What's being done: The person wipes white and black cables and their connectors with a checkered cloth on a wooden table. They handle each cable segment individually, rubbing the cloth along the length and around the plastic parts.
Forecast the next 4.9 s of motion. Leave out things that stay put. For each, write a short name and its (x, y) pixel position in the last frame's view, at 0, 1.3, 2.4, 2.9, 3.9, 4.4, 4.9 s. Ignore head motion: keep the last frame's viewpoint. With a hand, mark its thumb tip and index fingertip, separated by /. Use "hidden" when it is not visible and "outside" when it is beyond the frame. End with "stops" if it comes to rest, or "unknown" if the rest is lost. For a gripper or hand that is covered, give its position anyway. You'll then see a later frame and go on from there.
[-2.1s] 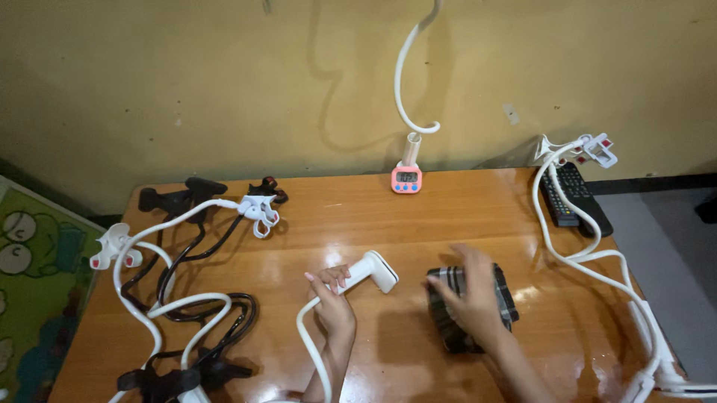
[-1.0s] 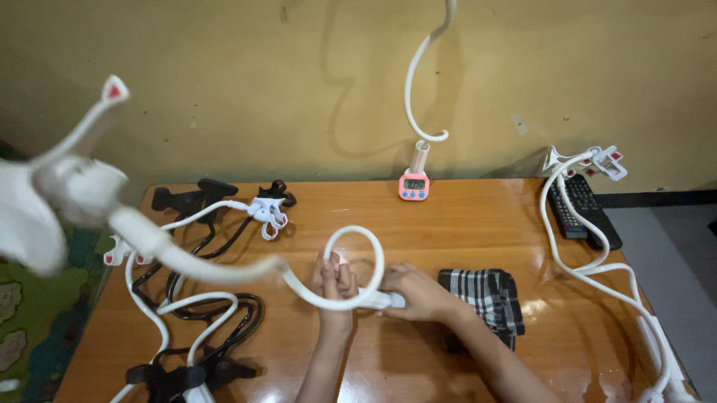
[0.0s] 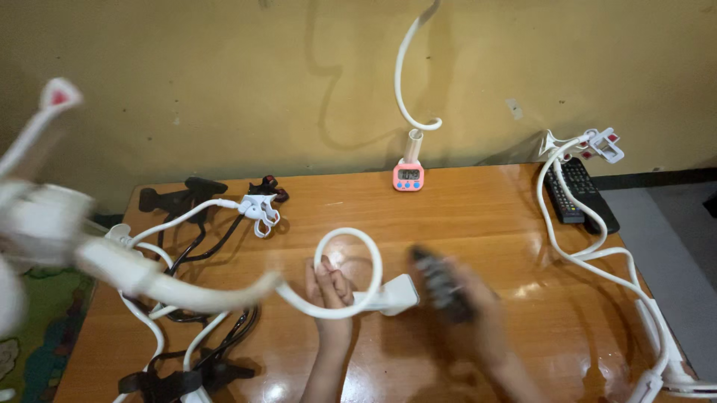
white gooseneck phone holder: (314, 311) (320, 260) (294, 285) (302, 287) (290, 295) (293, 294) (301, 279)
dark checkered cloth: (441, 284) (431, 287) (439, 287) (443, 288) (481, 270) (474, 265) (430, 276)
left hand: (319, 264)/(335, 268) (330, 256)/(340, 254) (327, 262)/(341, 266) (331, 259)/(344, 259) stops
right hand: (447, 298)/(445, 267) (418, 306)/(399, 278) (430, 308)/(410, 286) (430, 309)/(413, 286) (505, 260)/(497, 258) (492, 279)/(488, 270) (428, 300)/(406, 274)

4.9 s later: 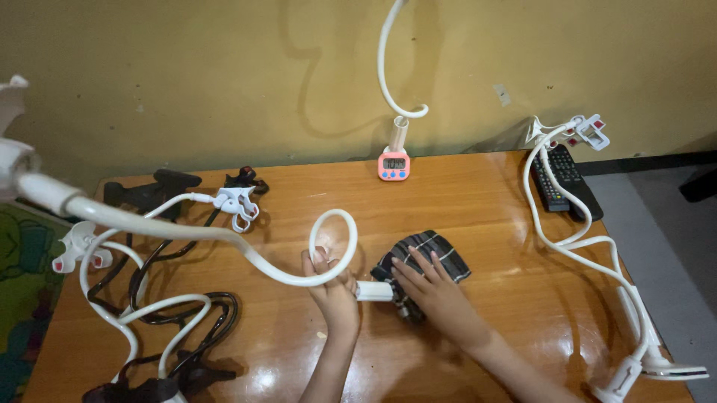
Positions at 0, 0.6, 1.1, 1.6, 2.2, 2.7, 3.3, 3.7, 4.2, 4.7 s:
white gooseneck phone holder: (286, 279) (296, 267) (297, 263) (276, 273) (295, 204) (304, 212) (284, 214) (281, 217) stops
dark checkered cloth: (420, 272) (421, 272) (414, 278) (410, 286) (407, 267) (407, 271) (411, 290) (417, 322) (414, 317) (412, 296)
left hand: (315, 255)/(330, 256) (322, 252)/(333, 255) (322, 258)/(335, 258) (314, 270)/(341, 288) (319, 265)/(339, 289) (329, 271)/(347, 295) (319, 272)/(339, 297) stops
right hand: (417, 294)/(395, 269) (420, 295)/(400, 270) (420, 298)/(401, 276) (425, 312)/(401, 290) (414, 292)/(402, 271) (420, 275)/(409, 268) (418, 319)/(410, 279) (411, 349)/(400, 304) (415, 355)/(406, 295) (411, 333)/(408, 278)

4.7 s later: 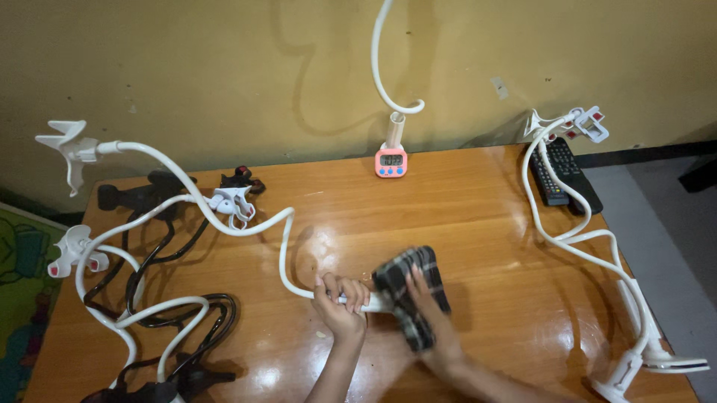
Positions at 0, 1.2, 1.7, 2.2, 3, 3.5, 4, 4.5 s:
white gooseneck phone holder: (276, 219) (264, 237) (264, 236) (260, 238) (267, 236) (285, 230) (285, 221) (292, 215)
dark checkered cloth: (411, 294) (435, 284) (436, 290) (435, 295) (429, 299) (442, 269) (441, 306) (463, 285)
left hand: (314, 275)/(335, 299) (397, 274)/(389, 254) (393, 272)/(377, 257) (392, 262)/(374, 255) (391, 257)/(373, 264) (424, 289)/(418, 265) (420, 273)/(412, 257) (426, 276)/(417, 260)
right hand: (410, 332)/(407, 277) (427, 314)/(422, 289) (439, 316)/(423, 302) (432, 316)/(421, 310) (431, 329)/(410, 321) (453, 280)/(442, 268) (448, 290)/(432, 289) (450, 310)/(456, 292)

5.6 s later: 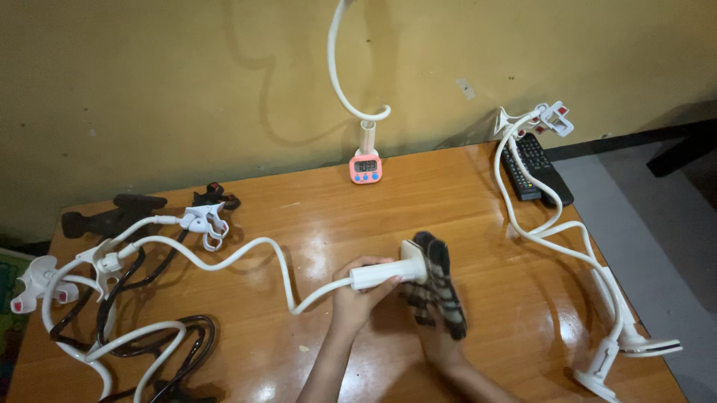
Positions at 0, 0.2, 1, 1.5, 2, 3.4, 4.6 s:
white gooseneck phone holder: (260, 241) (259, 243) (251, 242) (249, 253) (244, 263) (237, 259) (241, 256)
dark checkered cloth: (436, 285) (408, 268) (430, 289) (416, 277) (422, 281) (416, 300) (430, 324)
left hand: (398, 280)/(390, 266) (400, 283)/(393, 268) (393, 281)/(385, 265) (400, 292)/(393, 276) (395, 286)/(387, 271) (386, 280)/(377, 265) (384, 276)/(375, 266)
right hand: (420, 307)/(414, 289) (420, 289)/(411, 280) (427, 312)/(426, 293) (427, 278)/(414, 274) (437, 289)/(419, 282) (417, 317)/(416, 303) (457, 320)/(438, 311)

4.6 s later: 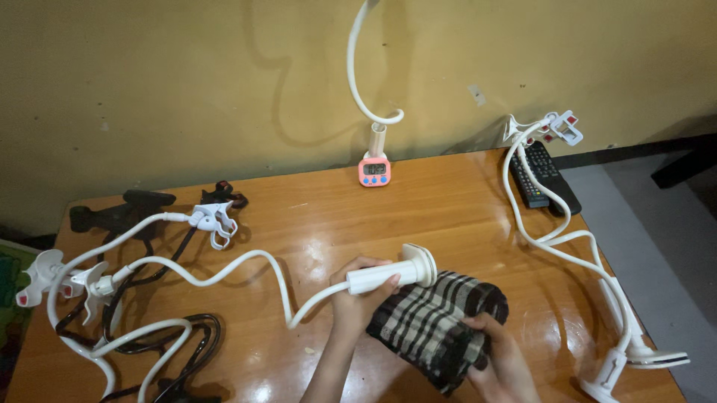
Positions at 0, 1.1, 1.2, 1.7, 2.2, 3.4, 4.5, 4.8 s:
white gooseneck phone holder: (255, 253) (248, 260) (248, 260) (260, 256) (262, 263) (259, 279) (261, 281) (265, 280)
dark checkered cloth: (439, 327) (407, 309) (401, 331) (445, 286) (424, 285) (394, 299) (387, 308) (402, 294)
left hand: (397, 278)/(388, 267) (403, 286)/(396, 273) (402, 283)/(394, 271) (400, 281)/(391, 268) (333, 277)/(354, 267) (337, 306)/(351, 298) (331, 316)/(353, 306) (337, 310)/(348, 312)
right hand: (467, 324)/(448, 314) (435, 286)/(418, 282) (428, 309)/(414, 304) (451, 284)/(448, 277) (414, 315)/(401, 274) (382, 332)/(375, 289) (373, 335)/(371, 297) (379, 332)/(385, 292)

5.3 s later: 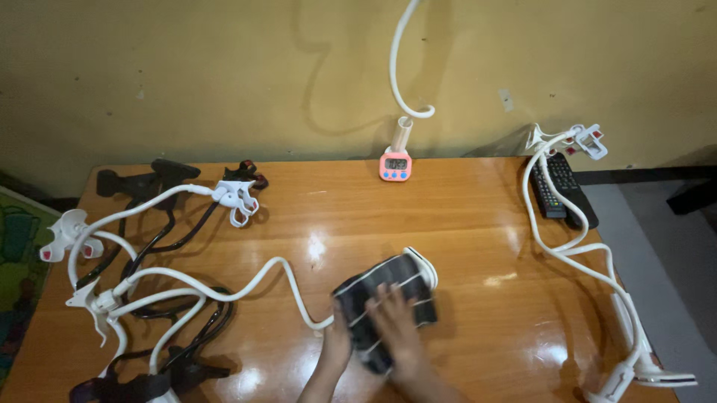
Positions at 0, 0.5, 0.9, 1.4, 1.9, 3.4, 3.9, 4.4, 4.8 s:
dark checkered cloth: (384, 308) (380, 311) (383, 309) (418, 321) (462, 308) (378, 320) (388, 308) (398, 299) (379, 312)
left hand: (339, 303)/(352, 303) (337, 304)/(354, 300) (330, 307)/(355, 303) (328, 309)/(367, 291) (329, 302)/(372, 284) (331, 299)/(357, 287) stops
right hand: (377, 339)/(373, 300) (383, 344)/(374, 302) (378, 345)/(377, 298) (415, 333)/(424, 298) (482, 308)/(480, 287) (392, 338)/(389, 301) (400, 331)/(400, 295) (409, 318)/(420, 295) (396, 327)/(404, 300)

